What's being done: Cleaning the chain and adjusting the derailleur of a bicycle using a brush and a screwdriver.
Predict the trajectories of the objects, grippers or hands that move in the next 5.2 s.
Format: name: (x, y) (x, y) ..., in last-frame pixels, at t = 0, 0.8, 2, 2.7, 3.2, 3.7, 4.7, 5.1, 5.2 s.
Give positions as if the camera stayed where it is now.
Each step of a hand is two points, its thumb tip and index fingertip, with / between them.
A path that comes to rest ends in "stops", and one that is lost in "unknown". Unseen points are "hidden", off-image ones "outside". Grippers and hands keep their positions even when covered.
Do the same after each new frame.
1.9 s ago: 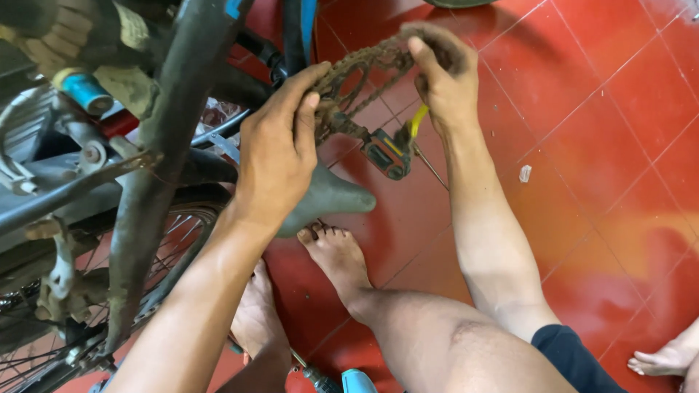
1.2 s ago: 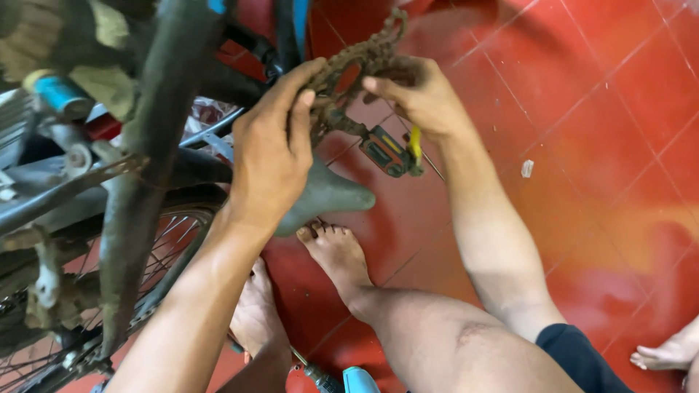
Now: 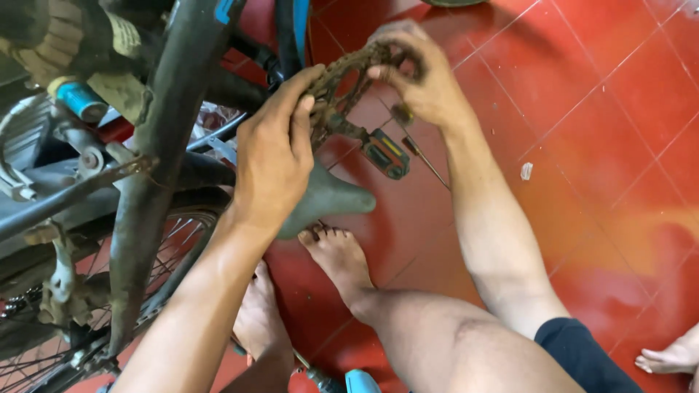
rusty bicycle chain: (347, 61) (351, 59) (349, 61) (329, 79) (310, 98) (307, 107) (233, 207) stops
yellow-handled brush: (402, 111) (423, 104) (427, 100) (422, 133) (424, 140) (411, 143) (444, 209) outside outside
left hand: (305, 107)/(316, 70) (306, 107)/(315, 71) (306, 108)/(315, 72) (297, 140)/(282, 100) (249, 175)/(247, 164) (261, 158)/(256, 153) (111, 360)/(106, 344) (100, 391)/(93, 375) outside
right hand: (371, 75)/(373, 44) (388, 72)/(386, 54) (398, 63)/(392, 51) (384, 71)/(371, 47) (379, 81)/(372, 56) (376, 84)/(365, 62) (345, 201)/(296, 146) outside outside

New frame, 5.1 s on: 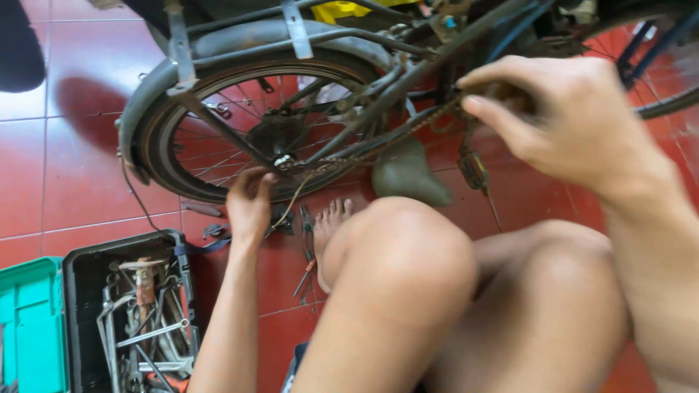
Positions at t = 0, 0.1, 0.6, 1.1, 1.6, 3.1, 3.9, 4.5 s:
yellow-handled brush: (523, 145) (512, 154) (450, 194) (446, 107) (397, 108) (339, 145) (364, 122) (363, 200)
left hand: (269, 180)/(267, 171) (248, 187)/(248, 180) (403, 254)/(383, 155) (373, 87)/(348, 64) (181, 44)/(157, 28) (196, 27)/(189, 16) (203, 34)/(196, 23) (207, 77)/(186, 60)
right hand: (480, 110)/(470, 84) (478, 92)/(471, 84) (603, 7)/(560, 60) (478, 128)/(463, 96) (409, 131)/(405, 109) (326, 150)/(326, 138) (345, 123)/(349, 106) (370, 202)/(370, 202)

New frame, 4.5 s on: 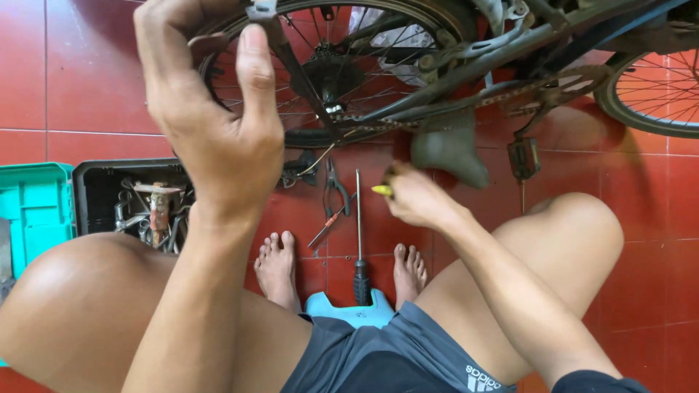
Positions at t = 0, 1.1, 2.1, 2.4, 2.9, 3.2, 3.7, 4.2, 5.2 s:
yellow-handled brush: (383, 189) (404, 233) stops
small orange-handled screwdriver: (325, 228) (315, 264) (486, 136) (464, 132) (474, 127) (467, 131) (468, 138) (461, 143) (467, 152)
left hand: (254, 35)/(228, 3) (312, 122)/(308, 98) (410, 85)/(409, 77) (420, 87)/(413, 87) (421, 93)/(419, 95) (422, 96)/(419, 94) (427, 99)/(423, 89) (413, 105)/(426, 100) (421, 98)/(423, 94)
right hand: (391, 195)/(390, 193) (321, 249)/(318, 242) (499, 161)/(502, 136) (475, 146)/(473, 131) (475, 146)/(470, 122) (480, 138)/(460, 136) (471, 152)/(459, 143) (461, 141)/(447, 136) (459, 121)/(446, 121)

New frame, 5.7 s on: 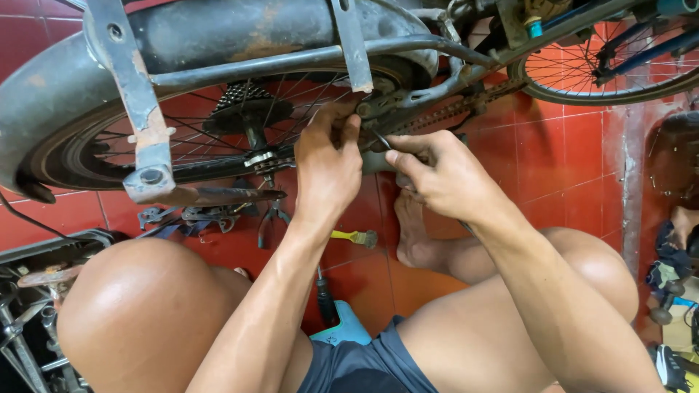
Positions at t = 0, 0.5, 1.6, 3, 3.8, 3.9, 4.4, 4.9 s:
small orange-handled screwdriver: (402, 159) (396, 160) (345, 235) stops
long black-handled screwdriver: (322, 282) (322, 282) (322, 282) (497, 286) (486, 258) (483, 255) (479, 255) (478, 263)
left hand: (355, 120)/(358, 114) (354, 125)/(357, 117) (360, 138)/(352, 126) (356, 127)/(344, 99) (372, 151)/(374, 133) stops
right hand: (396, 156)/(385, 140) (398, 168)/(383, 147) (328, 233)/(329, 229) (538, 310)/(500, 263) (514, 324)/(524, 272) (513, 323)/(523, 271) (510, 329)/(525, 274) (516, 331)/(515, 278)

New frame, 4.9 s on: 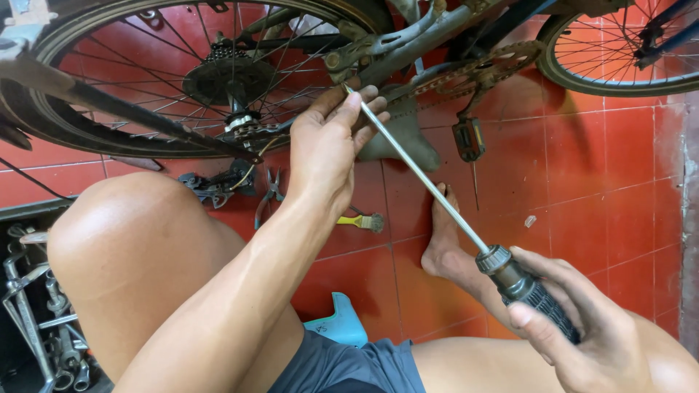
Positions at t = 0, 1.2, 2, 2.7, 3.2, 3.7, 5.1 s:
long black-handled screwdriver: (464, 224) (462, 223) (475, 229) (474, 229) (476, 234) (480, 222) (484, 239)
left hand: (352, 97)/(357, 87) (323, 64)/(328, 57) (325, 74)/(328, 51) (329, 72)/(333, 52) (335, 76)/(340, 57) (329, 78)/(330, 55) (346, 82)/(348, 72)
right hand: (515, 320)/(517, 259) (506, 301)/(500, 237) (561, 303)/(514, 256) (495, 315)/(556, 236) (529, 255)/(473, 232) (523, 243)/(475, 215) (429, 162)/(424, 176)

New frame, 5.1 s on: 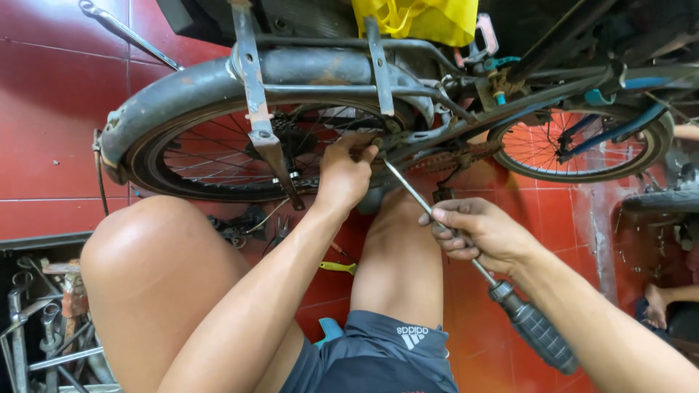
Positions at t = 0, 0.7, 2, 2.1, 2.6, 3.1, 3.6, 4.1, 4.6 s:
long black-handled screwdriver: (478, 266) (484, 255) (453, 263) (469, 265) (483, 281) (474, 242) (439, 240) (442, 241) (461, 241)
gray bicycle saddle: (374, 196) (374, 196) (374, 196) (379, 182) (375, 189) (371, 210) (372, 219) (372, 219) (366, 203)
left hand: (375, 148)/(375, 140) (378, 154)/(377, 146) (377, 170)/(376, 188) (365, 197)/(355, 198) (373, 205)/(360, 197) (350, 223)/(348, 231) (394, 152)/(403, 150) (380, 152)/(390, 155) (353, 226)/(348, 195)
right hand: (437, 211)/(432, 221) (434, 211)/(435, 213) (454, 282)/(446, 270) (467, 285)/(460, 271) (483, 313)/(478, 291) (462, 288)/(472, 241) (455, 305)/(459, 262) (462, 304)/(471, 268) (482, 301)/(495, 264)

